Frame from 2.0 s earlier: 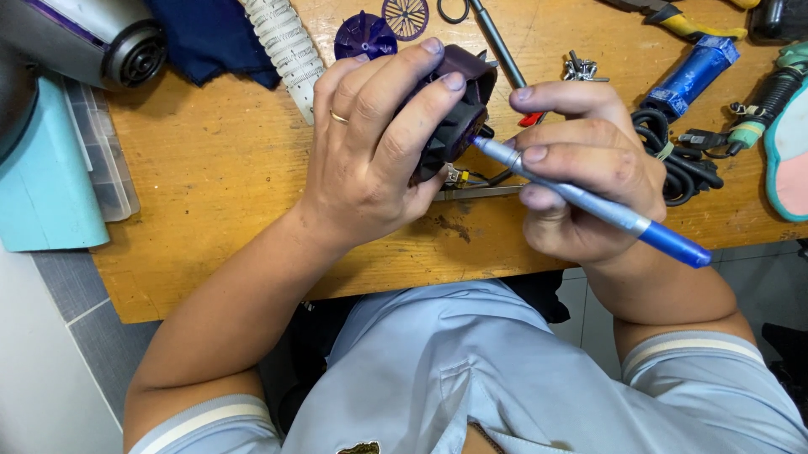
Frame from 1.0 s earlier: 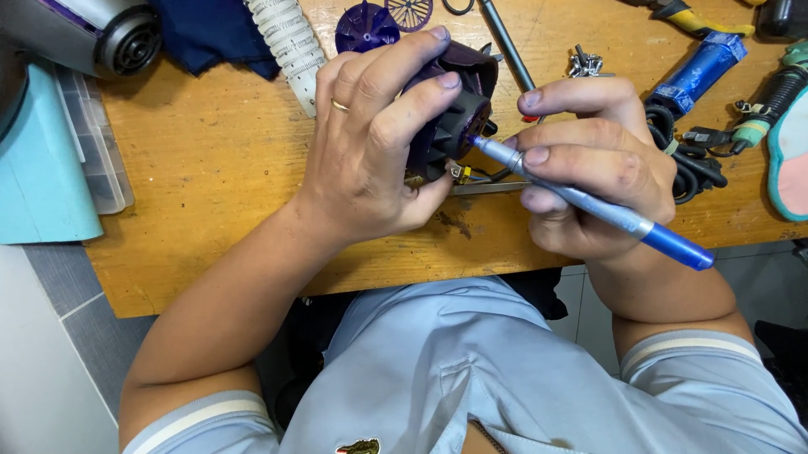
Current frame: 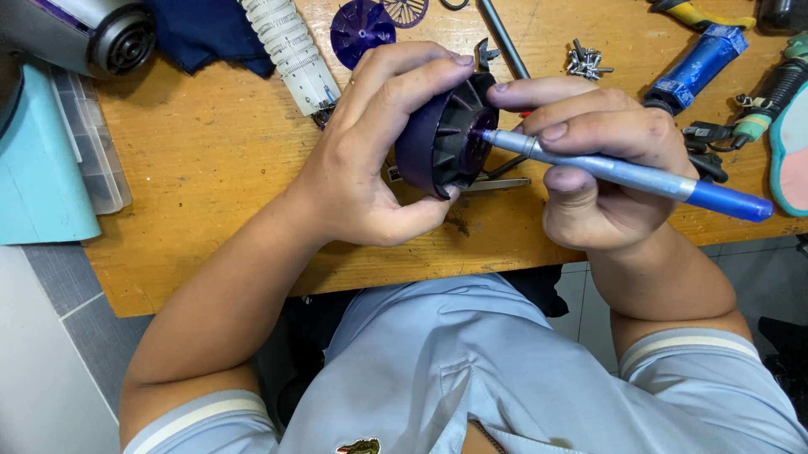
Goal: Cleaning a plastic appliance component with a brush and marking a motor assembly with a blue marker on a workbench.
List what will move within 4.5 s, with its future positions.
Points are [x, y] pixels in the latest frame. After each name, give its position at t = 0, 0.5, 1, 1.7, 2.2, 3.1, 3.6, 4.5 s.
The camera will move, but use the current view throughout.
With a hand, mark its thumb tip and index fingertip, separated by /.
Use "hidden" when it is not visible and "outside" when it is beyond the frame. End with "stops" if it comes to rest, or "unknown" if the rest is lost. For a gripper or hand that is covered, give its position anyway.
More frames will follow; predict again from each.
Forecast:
left hand: [451, 181]/[461, 69] [447, 182]/[463, 71] [441, 184]/[462, 69] [435, 191]/[462, 72] [434, 189]/[448, 73] [434, 204]/[455, 60] [428, 200]/[457, 53] [424, 194]/[459, 50]
right hand: [564, 173]/[555, 137] [547, 185]/[541, 151] [550, 181]/[539, 149] [554, 183]/[537, 151] [556, 182]/[541, 148] [565, 188]/[541, 153] [572, 182]/[552, 147] [568, 180]/[549, 149]

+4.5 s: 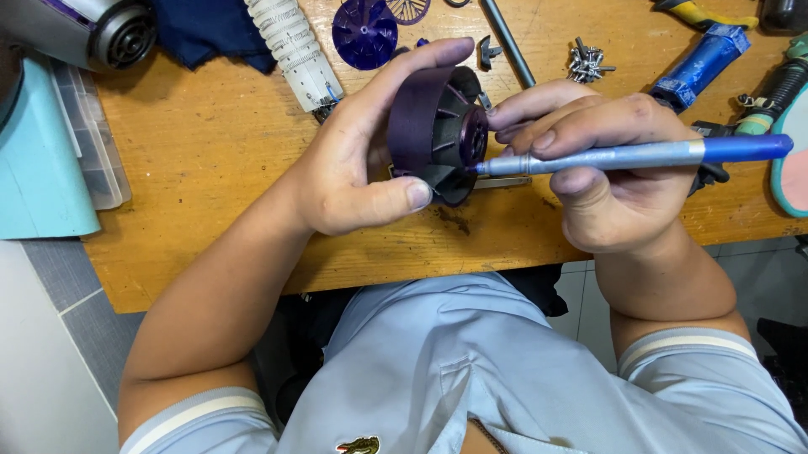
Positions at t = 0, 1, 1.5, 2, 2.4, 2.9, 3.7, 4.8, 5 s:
blue and silver marker: [633, 156] [633, 163] [626, 168] [628, 175] [628, 160] [631, 175] [648, 171] [575, 205] [570, 203]
left hand: [425, 190]/[461, 45] [401, 122]/[466, 89] [412, 125]/[472, 104] [410, 138]/[474, 83] [417, 141]/[477, 80] [402, 123]/[462, 77] [396, 116]/[467, 71] [409, 136]/[459, 37] [410, 133]/[460, 38]
right hand: [570, 177]/[552, 145] [580, 176]/[559, 142] [570, 186]/[548, 148] [567, 191]/[546, 153] [569, 176]/[554, 140] [574, 193]/[548, 155] [588, 182]/[566, 149] [515, 206]/[510, 171] [505, 208]/[500, 176]

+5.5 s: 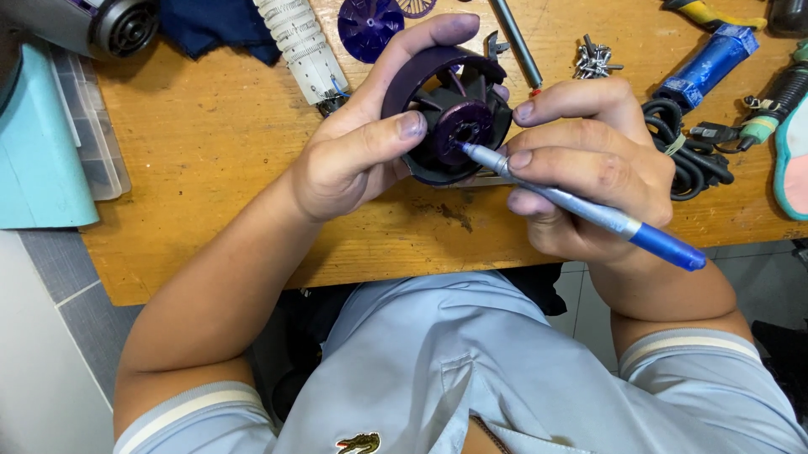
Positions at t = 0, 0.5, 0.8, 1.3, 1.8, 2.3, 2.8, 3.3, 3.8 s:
blue and silver marker: [583, 204] [588, 204] [582, 204] [575, 207] [580, 207] [593, 203] [599, 188] [609, 189] [594, 201]
left hand: [419, 126]/[467, 26] [427, 131]/[465, 18] [426, 129]/[462, 14] [425, 126]/[457, 11] stops
right hand: [516, 197]/[516, 167] [518, 193]/[515, 165] [515, 191]/[515, 162] [513, 193]/[510, 162] [515, 193]/[512, 163] [529, 185]/[526, 157] [535, 169]/[538, 138] [541, 170]/[541, 140] [530, 184]/[527, 154]

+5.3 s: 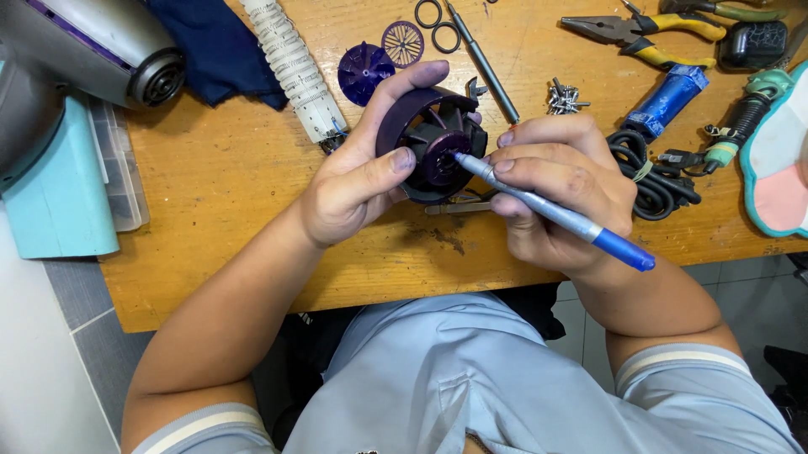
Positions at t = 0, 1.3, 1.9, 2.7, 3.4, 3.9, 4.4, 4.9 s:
blue and silver marker: [553, 209] [555, 211] [547, 225] [549, 214] [536, 211] [530, 227] [537, 220] [534, 216]
right hand: [495, 201]/[497, 170] [497, 200]/[499, 169] [491, 216]/[486, 188] [494, 204]/[493, 181] [490, 199]/[489, 178] [488, 213]/[484, 190] stops

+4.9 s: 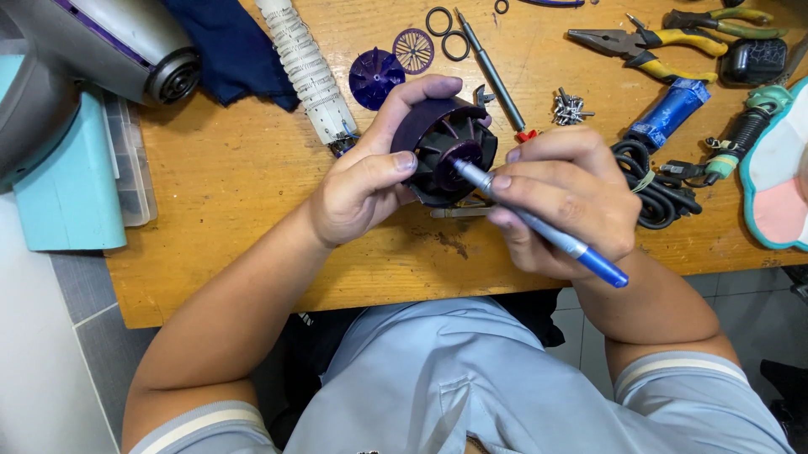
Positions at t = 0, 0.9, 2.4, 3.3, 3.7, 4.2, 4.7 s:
round purple and black motor housing: [444, 151] [439, 150] [415, 107] [450, 123] [461, 135] [461, 142] [462, 147]
blue and silver marker: [539, 221] [543, 223] [611, 152] [563, 112] [571, 108] [577, 116] [583, 122]
left hand: [413, 160]/[454, 87] [410, 143]/[439, 92] [355, 82]/[436, 77] [439, 170]/[392, 40] [475, 189]/[418, 60] [472, 193]/[438, 81] [471, 199]/[440, 81]
right hand: [493, 215]/[492, 189] [501, 207]/[503, 181] [593, 151]/[575, 110] [523, 140]/[548, 82] [552, 133]/[559, 81] [556, 140]/[567, 89] [559, 142]/[571, 92]

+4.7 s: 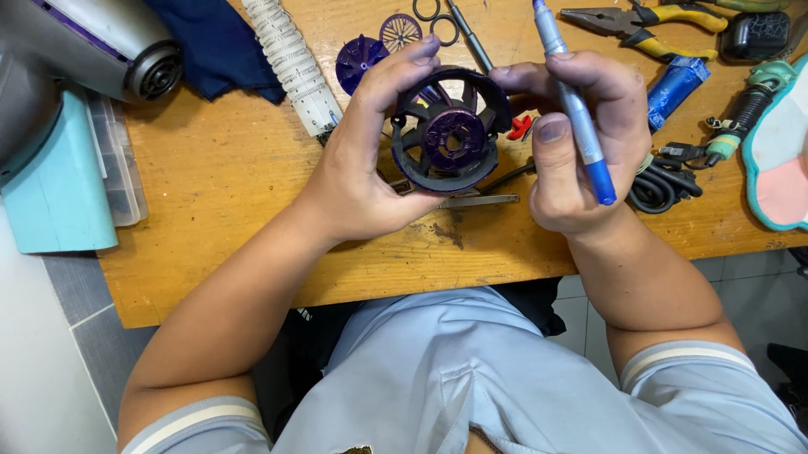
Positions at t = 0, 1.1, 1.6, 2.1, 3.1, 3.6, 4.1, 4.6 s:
round purple and black motor housing: [449, 130] [396, 116] [399, 117] [400, 117] [400, 123] [399, 130] [401, 135] [399, 141]
blue and silver marker: [573, 98] [565, 186] [560, 186] [563, 185] [569, 185] [568, 190] [576, 193] [584, 188]
left hand: [462, 184]/[424, 60] [331, 88]/[395, 32] [333, 95]/[396, 34] [334, 96]/[396, 34] [340, 97]/[408, 43] [337, 92]/[413, 49] [336, 89]/[421, 58] [337, 90]/[428, 67]
right hand: [549, 120]/[560, 67] [511, 184]/[505, 155] [505, 183]/[502, 158] [505, 183]/[501, 156] [515, 180]/[506, 158] [516, 186]/[508, 161] [521, 186]/[512, 164] [528, 185]/[517, 162]

